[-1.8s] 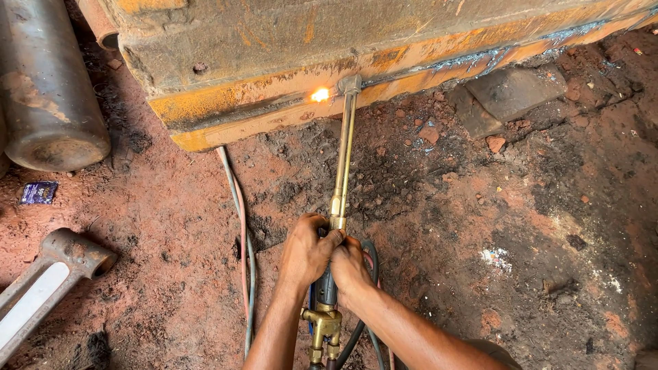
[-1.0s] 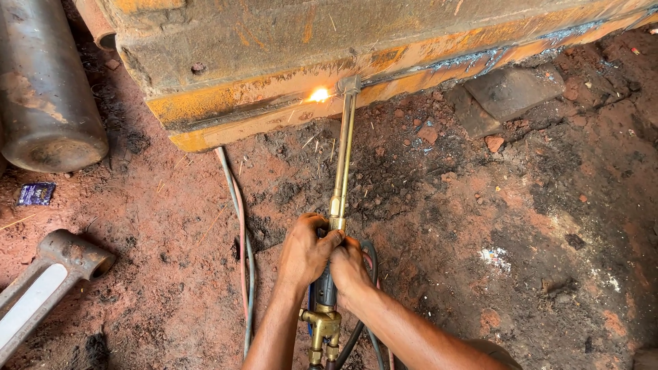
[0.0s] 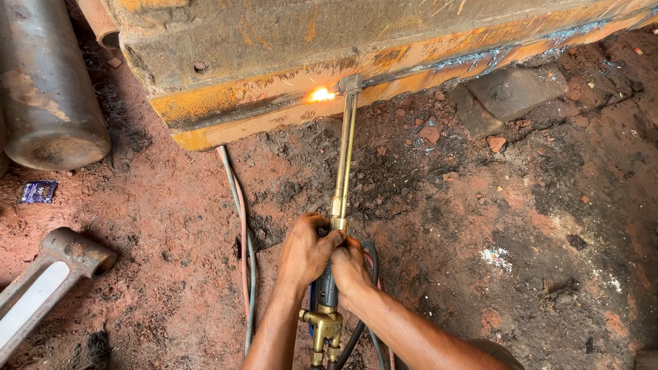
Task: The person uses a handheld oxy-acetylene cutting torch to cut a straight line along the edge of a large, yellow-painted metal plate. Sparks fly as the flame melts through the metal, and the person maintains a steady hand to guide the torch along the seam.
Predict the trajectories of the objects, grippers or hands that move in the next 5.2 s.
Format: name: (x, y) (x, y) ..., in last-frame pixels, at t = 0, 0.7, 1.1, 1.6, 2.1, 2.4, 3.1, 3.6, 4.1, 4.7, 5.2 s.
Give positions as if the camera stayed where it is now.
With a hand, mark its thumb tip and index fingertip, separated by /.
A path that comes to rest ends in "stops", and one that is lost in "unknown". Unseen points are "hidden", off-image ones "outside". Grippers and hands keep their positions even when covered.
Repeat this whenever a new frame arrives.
right hand: (336, 246)/(324, 247) (338, 249)/(331, 242) (336, 249)/(325, 245) (337, 252)/(336, 241) (335, 252)/(336, 241) (334, 251)/(337, 241) (334, 253)/(336, 242) (330, 252)/(329, 245) (332, 252)/(331, 244) (330, 252)/(326, 247) (327, 251)/(323, 247)

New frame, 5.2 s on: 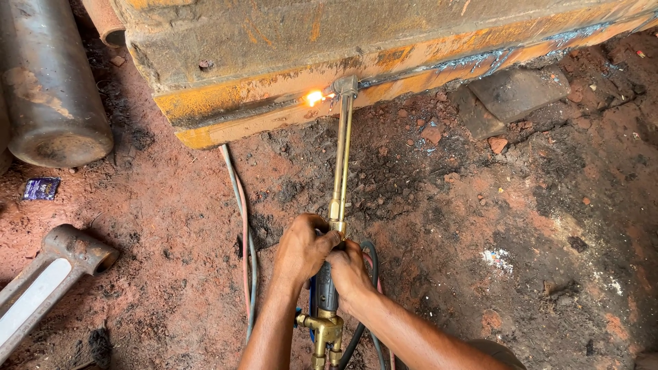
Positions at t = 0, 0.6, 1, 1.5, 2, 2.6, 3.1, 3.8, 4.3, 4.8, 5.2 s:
brass oxy-acetylene cutting torch: (337, 215) (336, 215) (336, 216) (336, 215) (335, 215) (335, 216) (334, 216) (334, 217) (334, 218) (334, 218) (373, 208)
left hand: (334, 235)/(329, 238) (334, 236)/(328, 236) (333, 237)/(327, 237) (331, 236)/(329, 237) (332, 237)/(328, 239) (333, 238)/(326, 235) (331, 238)/(328, 237) (329, 238)/(327, 237) (329, 238)/(326, 238) (332, 237)/(327, 236) (357, 228)/(343, 219)
right hand: (329, 250)/(324, 246) (328, 252)/(323, 248) (326, 252)/(320, 251) (325, 252)/(319, 250) (324, 252)/(317, 253) (321, 253)/(316, 254) (321, 253)/(315, 254) (321, 254)/(317, 253) (319, 255)/(315, 255) (320, 256)/(316, 255) (351, 246)/(353, 239)

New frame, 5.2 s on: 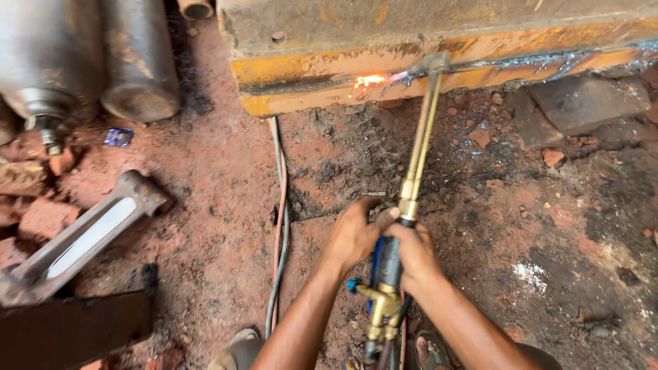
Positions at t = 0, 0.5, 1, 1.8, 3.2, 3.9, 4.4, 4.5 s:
brass oxy-acetylene cutting torch: (409, 195) (427, 165) (460, 171) (414, 190) (370, 192) stops
left hand: (391, 212)/(378, 202) outside/(150, 366) outside (235, 351)/(202, 322) (358, 237)/(353, 214) (359, 235)/(361, 209) stops
right hand: (382, 229)/(385, 223) (397, 192)/(400, 184) (428, 182)/(430, 179) (378, 188)/(372, 196) (349, 222)/(350, 219) (350, 224)/(353, 224) stops

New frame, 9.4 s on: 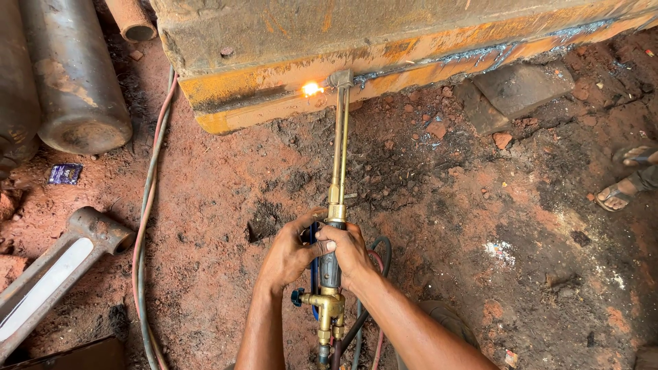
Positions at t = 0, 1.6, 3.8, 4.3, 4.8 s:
brass oxy-acetylene cutting torch: (337, 203) (335, 203) (337, 184) (336, 184) (323, 181)
right hand: (319, 235)/(325, 236) (320, 235)/(322, 235) (304, 201)/(304, 197) (295, 199)/(301, 189) (287, 215)/(297, 202)

